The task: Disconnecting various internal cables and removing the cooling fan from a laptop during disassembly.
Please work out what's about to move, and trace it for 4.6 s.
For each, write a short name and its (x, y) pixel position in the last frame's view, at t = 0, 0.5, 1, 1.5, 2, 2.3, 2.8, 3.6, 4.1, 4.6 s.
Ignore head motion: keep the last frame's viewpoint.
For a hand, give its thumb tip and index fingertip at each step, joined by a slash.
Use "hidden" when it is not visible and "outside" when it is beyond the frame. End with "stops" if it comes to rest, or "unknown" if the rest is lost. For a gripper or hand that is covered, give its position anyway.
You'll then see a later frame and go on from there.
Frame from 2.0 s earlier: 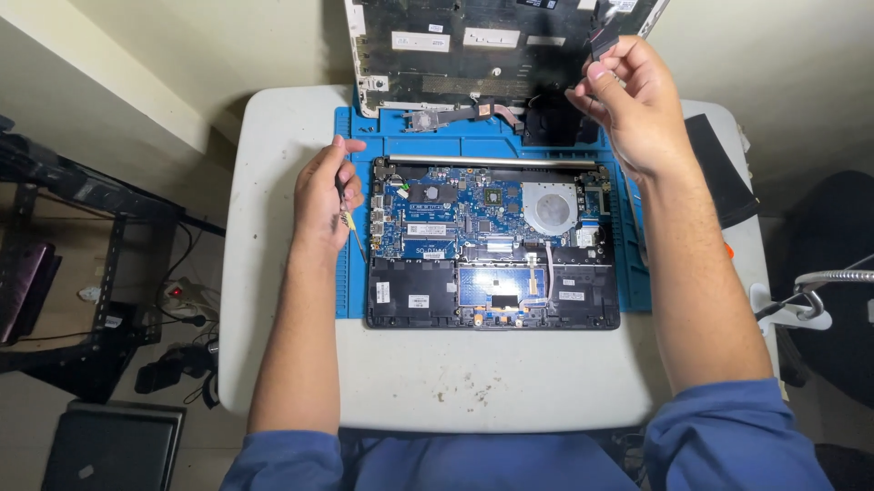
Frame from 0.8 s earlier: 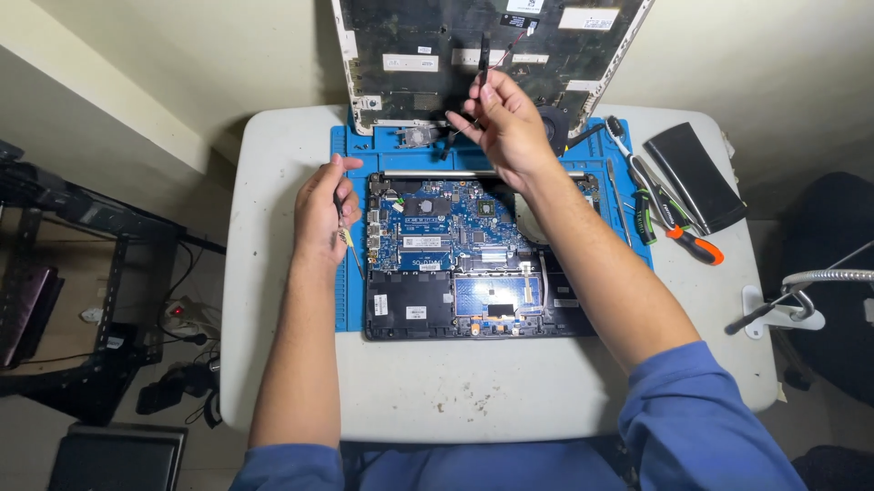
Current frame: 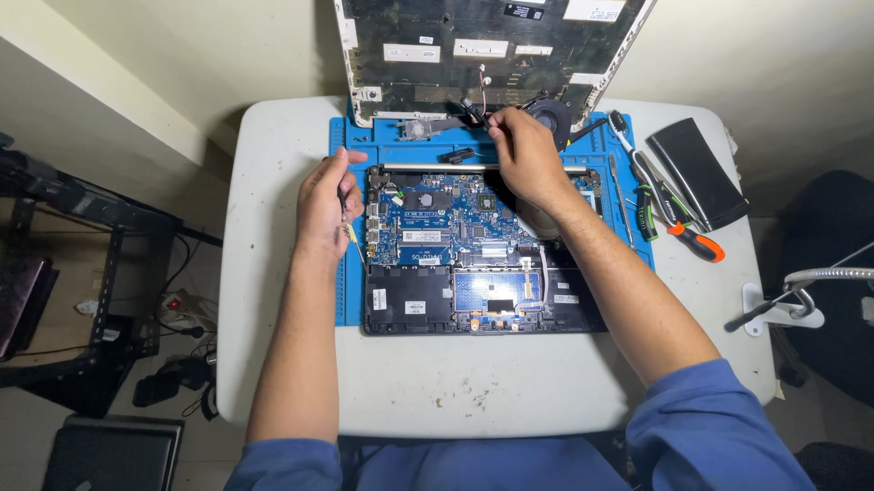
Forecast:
small black speaker with wire: (474, 113) (469, 130) (476, 131) (474, 122) (593, 54) (633, 55) (541, 141) (534, 145) stops
small black speaker with wire: (457, 155) (467, 155) (470, 155) (475, 153) hidden hidden hidden (603, 142) (607, 144) (593, 142)
right hand: (491, 127)/(491, 129) (494, 134)/(486, 129) (494, 131)/(497, 130) (495, 118)/(497, 121) (602, 74)/(595, 77) (651, 71)/(640, 73) (556, 127)/(556, 131) (617, 132)/(617, 127) (606, 162)/(609, 135) (596, 133)/(595, 132)

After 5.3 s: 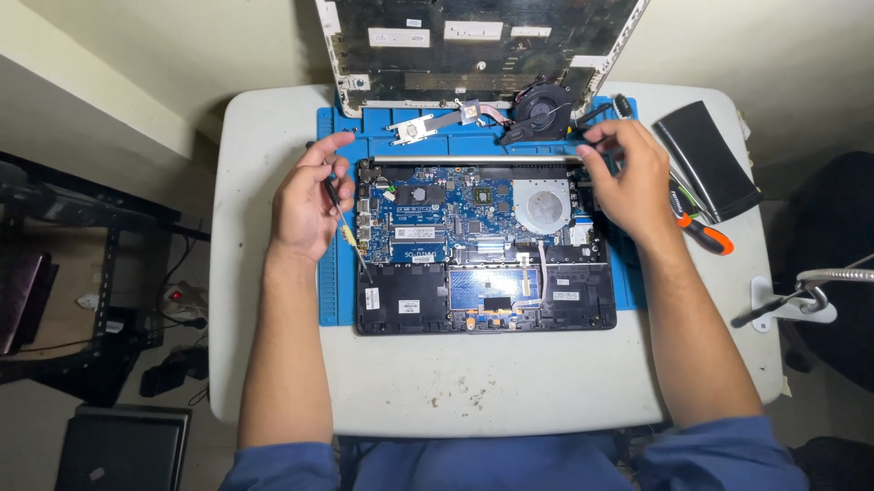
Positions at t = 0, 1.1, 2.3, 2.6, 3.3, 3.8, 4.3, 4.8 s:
blue-capped precision screwdriver: (341, 218) hidden (329, 163) (329, 168) (328, 175) (317, 162) (322, 187) (318, 187)
left hand: (327, 170)/(352, 137) (320, 161)/(352, 142) (383, 191)/(377, 183) (382, 190)/(376, 183) (383, 188)/(377, 188) (361, 167)/(359, 165) (361, 180)/(362, 177) (357, 182)/(357, 179)
right hand: (583, 145)/(590, 139) (495, 205)/(493, 189) (405, 198)/(413, 162) (406, 195)/(414, 162) (402, 199)/(412, 162) (407, 186)/(409, 161) (397, 180)/(399, 176) (403, 172)/(399, 181)

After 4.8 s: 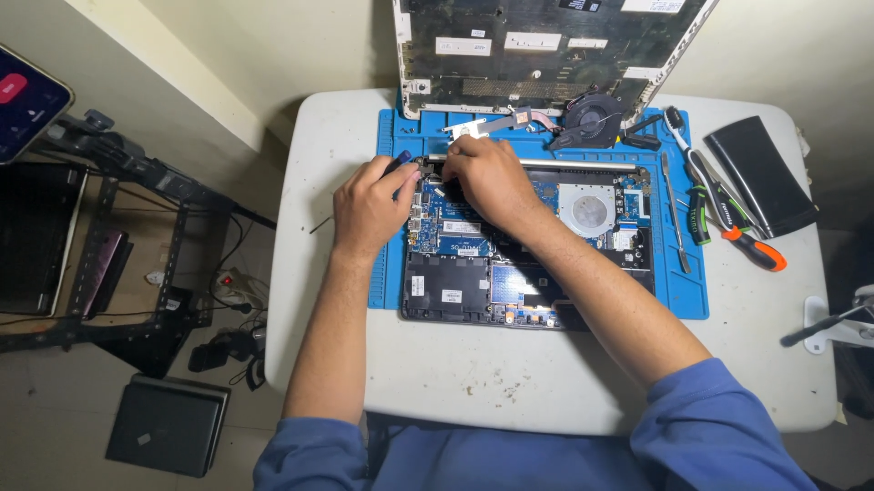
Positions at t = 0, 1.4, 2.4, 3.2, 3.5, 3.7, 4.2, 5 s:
blue-capped precision screwdriver: (380, 179) (379, 183) (375, 182) (376, 183) (376, 183) (376, 182) (371, 184) (357, 132)
left hand: (415, 176)/(414, 173) (417, 178)/(412, 172) (415, 177)/(411, 174) (414, 178)/(411, 175) (415, 179)/(411, 174) (413, 178)/(410, 174) (410, 178)/(406, 172) (377, 153)/(393, 109)
right hand: (455, 171)/(451, 179) (436, 179)/(443, 180) (444, 176)/(444, 173) (441, 175)/(443, 173) (441, 168)/(444, 168) (440, 169)/(442, 166) (445, 157)/(454, 157) (629, 198)/(634, 189)

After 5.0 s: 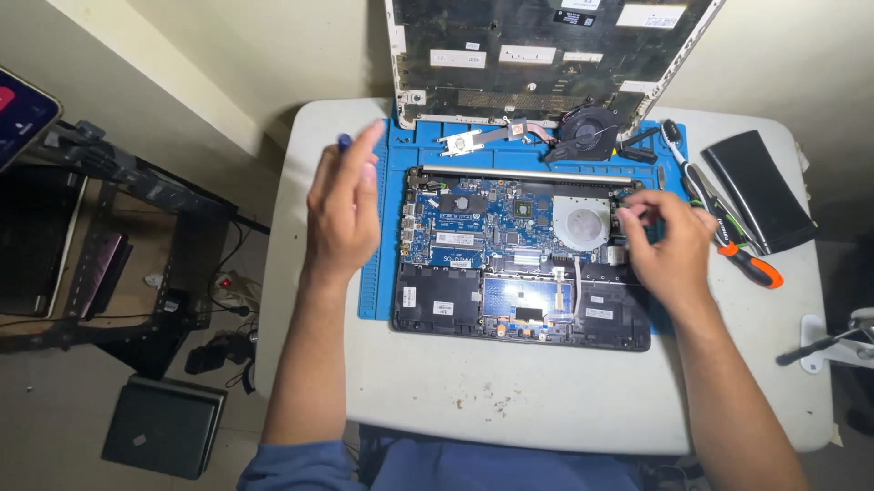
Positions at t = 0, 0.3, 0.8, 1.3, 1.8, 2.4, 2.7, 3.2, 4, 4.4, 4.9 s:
blue-capped precision screwdriver: (344, 145) (358, 126) (380, 131) (388, 142) (425, 135) (408, 135) (406, 134) (407, 136) (406, 142) (411, 142) (414, 143)
left hand: (365, 166)/(381, 122) (354, 101)/(352, 72) (366, 104)/(380, 94) (374, 112)/(387, 104) (420, 112)/(442, 96) (415, 120)/(415, 94) (415, 126)/(405, 83) (419, 135)/(410, 91) (427, 133)/(406, 96) (423, 139)/(413, 100) (419, 139)/(416, 99)
right hand: (623, 212)/(628, 203) (651, 220)/(658, 214) (647, 219)/(653, 217) (643, 221)/(650, 217) (644, 225)/(652, 220) (642, 222)/(647, 220) (642, 220)/(642, 222) (645, 220)/(642, 218) (635, 224)/(637, 215) stops

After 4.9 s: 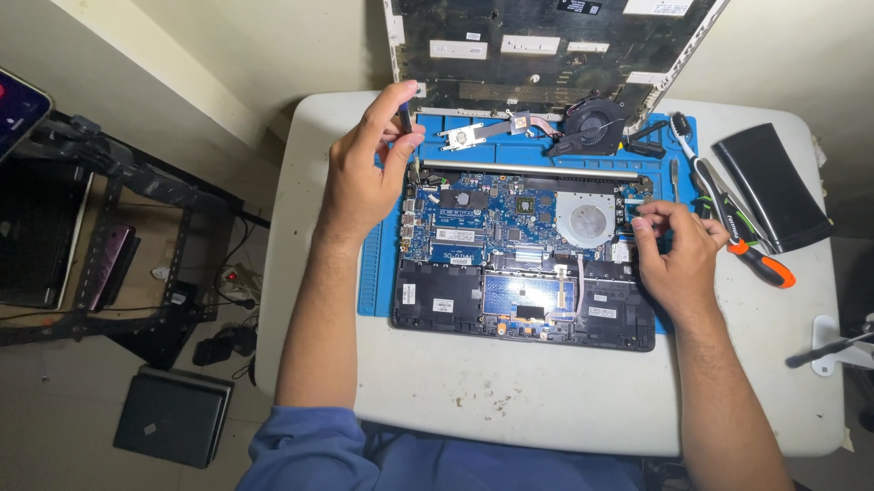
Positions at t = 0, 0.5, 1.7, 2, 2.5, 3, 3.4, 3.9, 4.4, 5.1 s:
blue-capped precision screwdriver: (410, 136) (400, 131) (357, 149) (361, 137) (373, 178) (394, 195) (395, 199) (397, 200) (393, 190) (385, 189)
left hand: (415, 132)/(411, 90) (408, 130)/(396, 84) (318, 134)/(315, 146) (331, 148)/(333, 167) (363, 194)/(375, 180) (378, 204)/(385, 219) (380, 206)/(387, 220) (383, 206)/(391, 222) (373, 198)/(390, 213) (364, 197)/(384, 210)
right hand: (640, 221)/(642, 211) (638, 221)/(639, 212) (584, 218)/(584, 209) (463, 194)/(463, 183) (430, 183)/(431, 178) (436, 180)/(440, 177) (434, 181)/(442, 179) (435, 182)/(441, 179) (438, 180)/(441, 173) (417, 182)/(416, 176)

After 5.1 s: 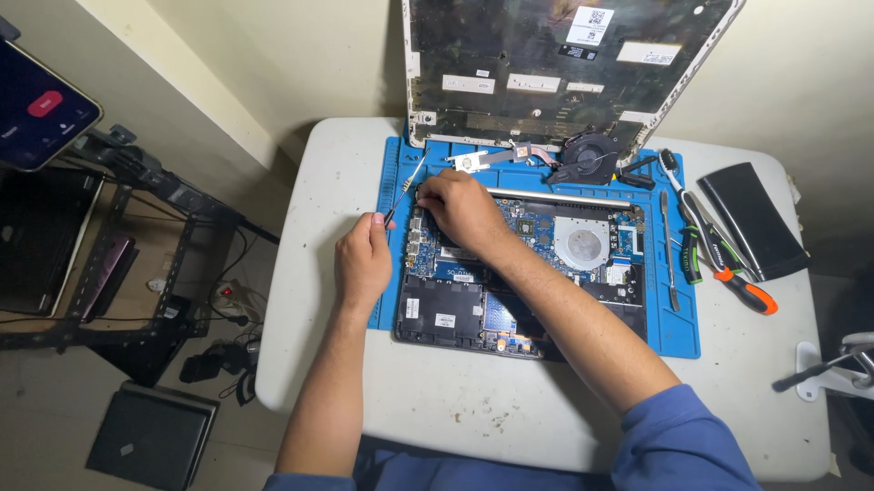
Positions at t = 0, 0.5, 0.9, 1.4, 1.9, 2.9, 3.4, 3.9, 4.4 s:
blue-capped precision screwdriver: (395, 207) (393, 207) (401, 209) (413, 214) (414, 217) (427, 217) (364, 216) (376, 209) (380, 208)
left hand: (375, 214)/(392, 228) (375, 217)/(392, 229) (382, 216)/(408, 228) (397, 219)/(421, 230) (402, 221)/(426, 232) (412, 226)/(428, 226) (319, 210)/(327, 210) (370, 197)/(371, 201) (375, 195)/(374, 198)
right hand: (425, 202)/(424, 197) (423, 200)/(426, 197) (435, 184)/(440, 177) (433, 179)/(464, 167) (432, 177)/(463, 168) (449, 182)/(451, 173) (505, 229)/(500, 220) (656, 231)/(654, 224) (653, 229)/(653, 222)

